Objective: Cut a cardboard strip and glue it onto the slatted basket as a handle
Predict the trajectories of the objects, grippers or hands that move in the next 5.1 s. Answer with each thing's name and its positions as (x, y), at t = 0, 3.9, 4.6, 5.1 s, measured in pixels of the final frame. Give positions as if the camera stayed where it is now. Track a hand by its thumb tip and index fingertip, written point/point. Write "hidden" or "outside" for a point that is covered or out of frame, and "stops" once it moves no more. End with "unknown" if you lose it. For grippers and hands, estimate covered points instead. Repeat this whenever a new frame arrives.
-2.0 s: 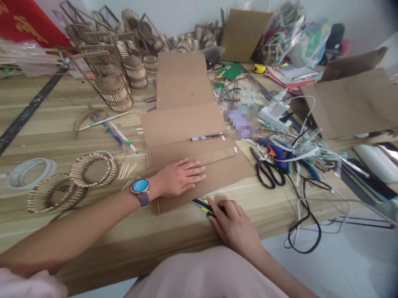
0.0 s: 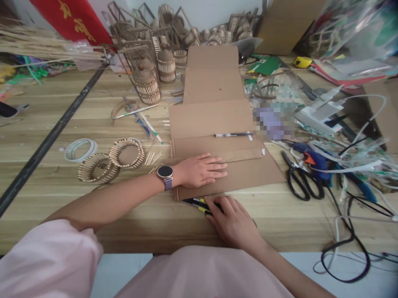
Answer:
yellow and black utility knife: (204, 206) (274, 159) (277, 151) (288, 164)
white tape rolls: (80, 151) hidden (159, 113) (159, 113)
right hand: (209, 211)/(205, 198) (271, 156)/(268, 156) (269, 159)/(262, 155) (254, 154)/(256, 151)

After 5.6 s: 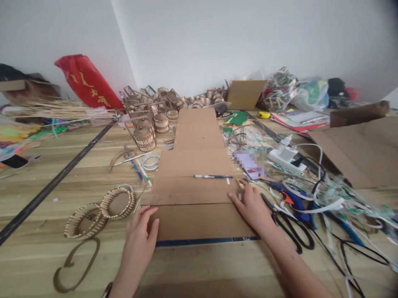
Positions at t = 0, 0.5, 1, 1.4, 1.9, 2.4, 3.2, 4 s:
flat brown cardboard sheets: (198, 192) (201, 167) (198, 151) stops
black and white pen: (213, 176) (218, 157) (211, 143) stops
blue-backed cardboard strip: (205, 242) (205, 242) (205, 242) (201, 243) (193, 194) (203, 214) (201, 211) (197, 206)
thin tape ring: hidden hidden hidden hidden hidden hidden (281, 195) (226, 206)
left hand: (155, 218)/(157, 211) (165, 187)/(167, 183) (176, 181)/(175, 176) (175, 245)/(179, 247) (172, 223)/(176, 228) (178, 229)/(180, 237) (176, 226)/(178, 231) (173, 225)/(175, 227)
right hand: (232, 192)/(239, 182) (235, 169)/(242, 162) (233, 154)/(236, 152) (224, 239)/(218, 229) (229, 215)/(229, 221) (305, 206)/(300, 204) (279, 210)/(273, 207) (302, 218)/(298, 212)

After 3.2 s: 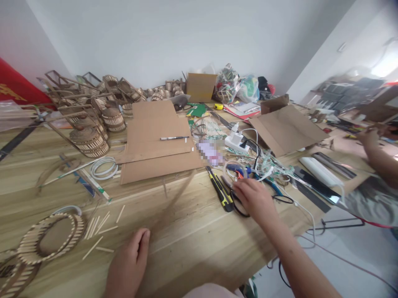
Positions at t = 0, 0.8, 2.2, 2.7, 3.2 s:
blue-backed cardboard strip: (171, 207) (167, 203) (170, 207) (171, 206) (159, 200)
thin tape ring: (234, 174) (194, 195) stops
bunch of white and green tape scraps: (269, 168) (269, 168) (269, 166) (282, 161) (298, 154)
left hand: (144, 233)/(149, 236) (142, 233)/(145, 233) (146, 236)/(150, 236) (146, 235)/(150, 237) (140, 232)/(142, 229)
right hand: (233, 187)/(229, 185) (249, 188)/(247, 184) (259, 158)/(270, 163) unknown

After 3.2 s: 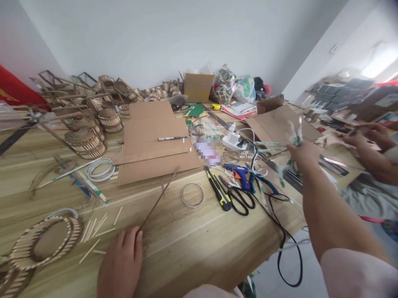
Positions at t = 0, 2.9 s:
blue-backed cardboard strip: (158, 201) (154, 227)
left hand: (139, 234)/(140, 231) (228, 239)/(206, 200)
right hand: (281, 142)/(284, 141) (219, 164)/(210, 176)

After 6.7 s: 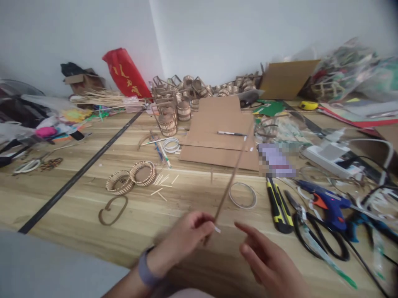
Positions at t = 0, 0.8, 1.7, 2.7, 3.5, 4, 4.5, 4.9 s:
blue-backed cardboard strip: (231, 180) (239, 163) (235, 158) stops
blue-backed cardboard strip: (158, 149) (158, 149) (158, 149) (158, 149) (158, 149) (151, 145) (134, 135) (211, 122)
round slatted basket with plain base: (143, 173) (147, 167) (204, 182) stops
round slatted basket with printed base: (120, 182) (120, 182) (119, 180) (209, 175) (205, 170) stops
left hand: (215, 226)/(216, 227) (149, 174)/(151, 176) (123, 184)/(124, 186) (198, 197)/(195, 167) (166, 154)/(163, 153) (150, 151)/(152, 150) (146, 156)/(145, 156) (193, 180)/(195, 196)
right hand: (238, 247)/(234, 246) (234, 178)/(238, 192) (219, 181)/(218, 174) (223, 189)/(220, 182) (228, 193)/(222, 189) (226, 193)/(220, 191) stops

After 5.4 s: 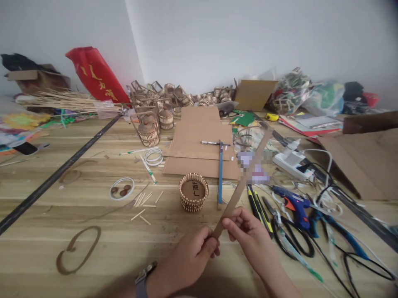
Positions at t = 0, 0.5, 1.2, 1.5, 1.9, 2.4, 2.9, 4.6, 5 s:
blue-backed cardboard strip: (221, 174) (221, 174) (221, 171) (214, 165) (206, 170) (210, 173) (211, 176) stops
blue-backed cardboard strip: (243, 182) (246, 190) (175, 146) (165, 158) (167, 170) (170, 175) (174, 168) stops
round slatted basket with plain base: (193, 203) (193, 203) (193, 203) (193, 203) (193, 203) (193, 203) (193, 203) (194, 191) (193, 191)
round slatted basket with printed base: (194, 189) (194, 189) (194, 189) (194, 189) (194, 189) (194, 189) (190, 188) (151, 184) (151, 184)
left hand: (215, 237)/(216, 249) (212, 231)/(219, 233) (178, 201)/(182, 208) (174, 198)/(170, 202) (171, 197)/(169, 200) (169, 200)/(166, 195) (185, 202)/(186, 188) (192, 203)/(193, 207) (193, 201)/(194, 204)
right hand: (221, 218)/(226, 226) (216, 214)/(227, 227) (218, 187)/(221, 190) (223, 182)/(222, 189) (208, 188)/(206, 187) (215, 192)/(215, 185) (208, 205)/(203, 190) (308, 226)/(308, 229) (293, 209)/(300, 221)

